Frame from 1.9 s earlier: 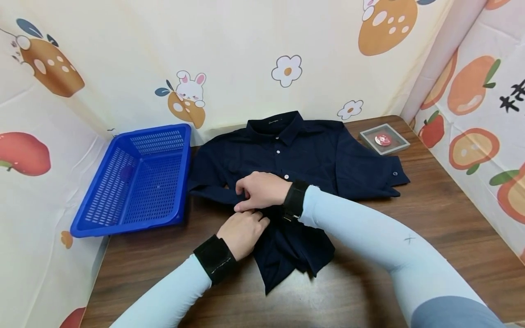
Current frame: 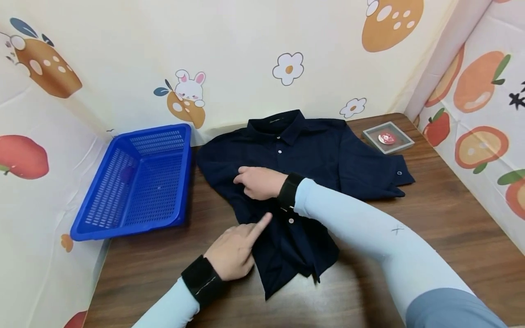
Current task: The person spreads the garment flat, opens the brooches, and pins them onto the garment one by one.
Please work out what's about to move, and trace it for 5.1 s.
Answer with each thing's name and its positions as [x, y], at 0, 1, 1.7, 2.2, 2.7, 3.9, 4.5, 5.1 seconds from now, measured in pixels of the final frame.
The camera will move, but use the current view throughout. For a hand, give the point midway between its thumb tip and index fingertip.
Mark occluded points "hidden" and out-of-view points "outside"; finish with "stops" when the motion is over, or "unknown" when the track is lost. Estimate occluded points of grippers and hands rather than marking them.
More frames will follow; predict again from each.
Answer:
left hand: [259, 235] [202, 212] [131, 168] unknown
right hand: [238, 186] [257, 188] [269, 189] [276, 192] [274, 193] [274, 197] [274, 197] [277, 194]

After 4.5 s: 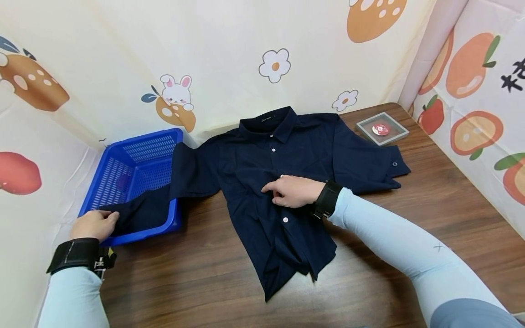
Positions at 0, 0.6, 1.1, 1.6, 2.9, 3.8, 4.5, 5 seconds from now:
navy button-up shirt: [280, 188] [280, 189] [280, 190] [280, 190] [281, 191] [281, 203] [278, 207] [278, 207]
left hand: [108, 216] [116, 203] [181, 212] [231, 241] [243, 246] [218, 233] [211, 251] [214, 252]
right hand: [267, 197] [270, 194] [301, 186] [335, 203] [317, 219] [336, 235] [337, 232] [324, 214]

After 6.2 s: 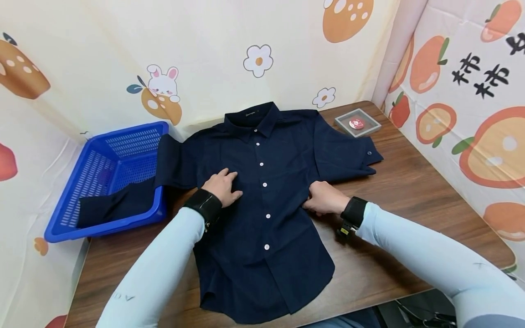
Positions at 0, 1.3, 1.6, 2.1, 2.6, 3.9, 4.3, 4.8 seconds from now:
left hand: [237, 183] [242, 185] [242, 184] [242, 184] [242, 184] [280, 177] stops
right hand: [310, 209] [357, 209] [357, 223] [364, 216] [371, 186] [372, 135] [376, 139] [372, 168]

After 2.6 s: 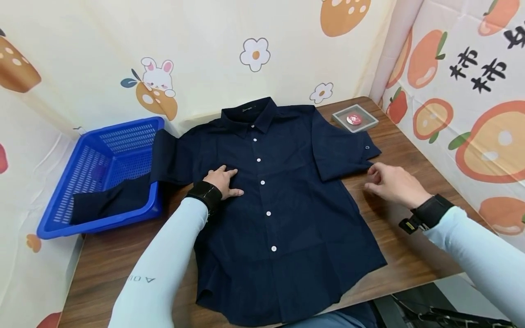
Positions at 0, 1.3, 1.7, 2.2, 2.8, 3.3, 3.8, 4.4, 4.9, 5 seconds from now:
left hand: [239, 181] [277, 173] stops
right hand: [368, 182] [369, 130] [374, 135] [369, 164] [368, 149] [399, 165] unknown

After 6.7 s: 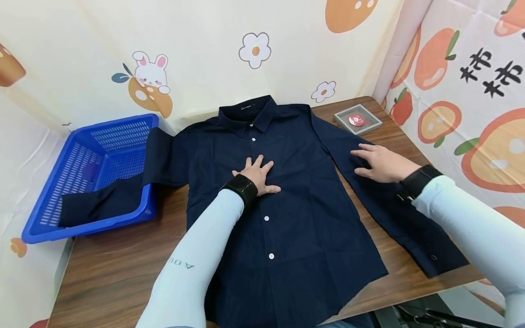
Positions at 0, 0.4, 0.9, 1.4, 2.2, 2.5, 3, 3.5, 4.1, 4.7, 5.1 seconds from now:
gray square brooch case: [358, 119] [358, 119] [358, 119] [358, 119] [356, 120] [355, 120] [355, 120] [360, 110] [310, 107] [248, 134] [233, 146]
round red brooch: [356, 119] [356, 119] [356, 119] [356, 119] [355, 120] [354, 120] [354, 120] [359, 108] [311, 107] [249, 135] [234, 145]
right hand: [356, 162] [344, 156] [343, 152] [358, 140] [368, 129] [366, 129] [363, 131] [364, 122] [325, 125] [273, 153] [261, 159]

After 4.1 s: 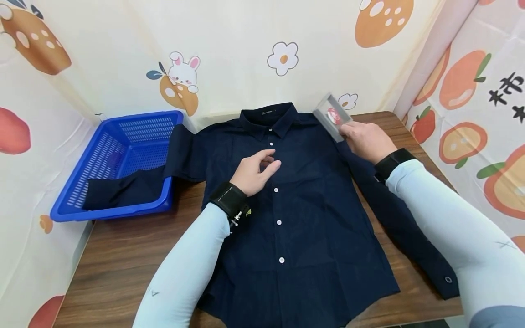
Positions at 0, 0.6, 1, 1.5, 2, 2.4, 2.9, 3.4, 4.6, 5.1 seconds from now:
gray square brooch case: [333, 117] [272, 138] [257, 148] [254, 151] [262, 153] [264, 154] [263, 158] [262, 158] [263, 169] [255, 150]
round red brooch: [334, 117] [273, 139] [258, 147] [255, 150] hidden hidden hidden hidden [296, 229] [296, 229]
left hand: [277, 156] [248, 143] [243, 150] [250, 159] [268, 170] [269, 173] [266, 171] [266, 171] [263, 166] [246, 156]
right hand: [347, 135] [295, 158] [282, 163] [279, 156] [277, 158] [269, 166] [268, 166] [268, 167] [268, 170] [271, 161]

